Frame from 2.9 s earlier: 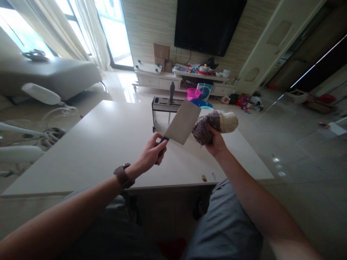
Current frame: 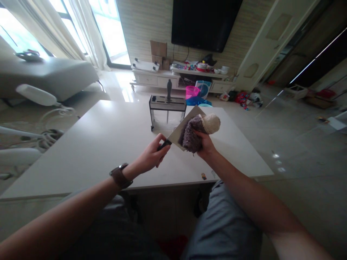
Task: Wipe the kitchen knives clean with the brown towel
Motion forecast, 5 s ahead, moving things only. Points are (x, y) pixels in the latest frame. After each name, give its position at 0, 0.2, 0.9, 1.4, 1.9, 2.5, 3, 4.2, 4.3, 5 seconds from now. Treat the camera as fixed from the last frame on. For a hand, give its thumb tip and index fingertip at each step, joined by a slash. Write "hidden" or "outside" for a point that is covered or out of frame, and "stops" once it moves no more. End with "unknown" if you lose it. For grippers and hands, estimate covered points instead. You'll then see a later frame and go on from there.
steel cleaver with black handle: (180, 131) (184, 134) (178, 126) (178, 123) (178, 122) (152, 104) (178, 128) (179, 126) stops
brown and cream towel: (198, 131) (211, 124) (187, 137) (188, 136) (192, 135) (194, 130) (186, 140) (183, 141) (184, 141) (187, 138)
left hand: (172, 146)/(166, 146) (174, 148)/(169, 148) (170, 146)/(163, 143) (169, 148)/(163, 143) (163, 143)/(159, 138) (157, 130)/(160, 134) (178, 154)/(172, 161) (173, 161)/(176, 161) (174, 161)/(176, 160) (170, 156)/(168, 158)
right hand: (190, 131)/(192, 127) (203, 123)/(203, 120) (179, 140)/(182, 132) (183, 138)/(185, 130) (184, 140)/(189, 128) (190, 131)/(191, 127) (180, 142)/(182, 136) (175, 146)/(179, 137) (176, 145)/(180, 136) (180, 143)/(184, 132)

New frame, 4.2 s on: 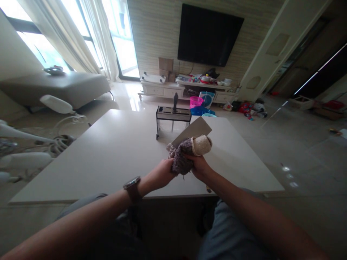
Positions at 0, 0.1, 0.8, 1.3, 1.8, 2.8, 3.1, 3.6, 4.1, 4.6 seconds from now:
left hand: (179, 172)/(181, 171) (179, 171)/(182, 171) (176, 166)/(173, 168) (176, 170)/(173, 171) (178, 172)/(177, 173) stops

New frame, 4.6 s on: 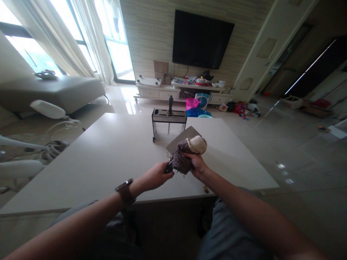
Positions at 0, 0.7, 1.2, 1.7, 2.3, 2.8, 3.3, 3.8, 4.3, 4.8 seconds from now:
steel cleaver with black handle: (178, 142) (180, 149) (181, 148) (181, 149) (181, 146) (178, 143) stops
brown and cream towel: (187, 152) (204, 139) (206, 138) (205, 139) (205, 139) (189, 148) stops
left hand: (175, 174)/(172, 174) (170, 171)/(162, 173) (172, 172)/(165, 173) (172, 174)/(166, 175) (176, 170)/(169, 173) stops
right hand: (181, 152)/(183, 148) (198, 142)/(199, 136) (200, 137)/(200, 134) (199, 138)/(200, 134) (201, 135)/(198, 135) (184, 148)/(186, 143) stops

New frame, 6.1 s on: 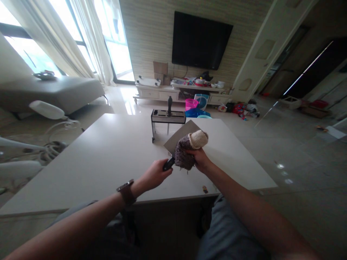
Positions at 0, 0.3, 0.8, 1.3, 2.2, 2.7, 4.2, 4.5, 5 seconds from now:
steel cleaver with black handle: (177, 140) (178, 136) (179, 135) (179, 137) (180, 141) (185, 149) (179, 140) (180, 142) (184, 147)
brown and cream towel: (188, 148) (186, 149) (184, 150) (189, 148) (191, 147) (210, 136) (194, 144) (192, 149) (208, 139)
left hand: (172, 170)/(168, 171) (172, 169)/(171, 170) (175, 170)/(175, 172) (172, 166)/(168, 168) (177, 172)/(173, 172) (179, 174)/(173, 176) (175, 169)/(170, 171) (177, 174)/(173, 175) (173, 171)/(169, 173)
right hand: (183, 151)/(186, 143) (181, 150)/(184, 143) (178, 153)/(183, 144) (183, 151)/(186, 142) (185, 147)/(189, 141) (204, 135)/(206, 131) (189, 143)/(190, 139) (185, 148)/(188, 143) (201, 137)/(203, 134)

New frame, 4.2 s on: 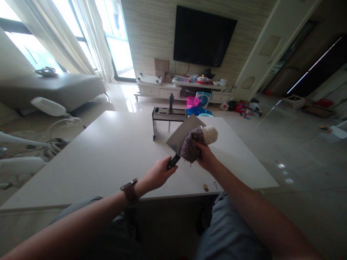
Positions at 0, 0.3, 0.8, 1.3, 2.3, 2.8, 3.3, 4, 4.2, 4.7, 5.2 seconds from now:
steel cleaver with black handle: (181, 138) (181, 140) (185, 145) (185, 144) (158, 122) (159, 131) (156, 132) (153, 130) (163, 132) (177, 138) (187, 126)
brown and cream towel: (196, 142) (193, 147) (209, 137) (217, 135) (187, 144) (183, 151) (180, 151) (174, 161) (175, 167) (183, 173) (182, 181)
left hand: (177, 167)/(171, 169) (179, 172)/(174, 173) (174, 169)/(170, 171) (169, 164)/(169, 165) (170, 150)/(163, 153) (172, 153)/(171, 155) (169, 147)/(172, 148) (171, 158)/(168, 152) (175, 162)/(172, 156) (178, 164)/(178, 165) (184, 167)/(179, 159)
right hand: (190, 141)/(192, 137) (187, 146)/(190, 141) (203, 136)/(205, 132) (210, 132)/(211, 129) (196, 145)/(190, 142) (192, 149)/(190, 151) (187, 147)/(182, 146) (197, 140)/(197, 140) (178, 151)/(177, 153) (168, 159)/(169, 159) (181, 147)/(181, 151)

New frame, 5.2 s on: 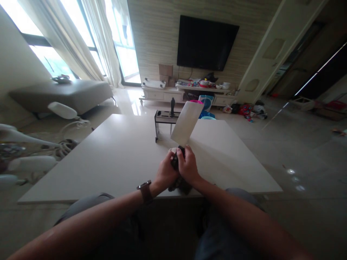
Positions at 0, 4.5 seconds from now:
steel cleaver with black handle: (185, 128) (160, 150)
brown and cream towel: (180, 181) (134, 135)
left hand: (183, 167)/(178, 159) (137, 126)/(137, 122)
right hand: (179, 148)/(180, 152) (167, 163)/(171, 166)

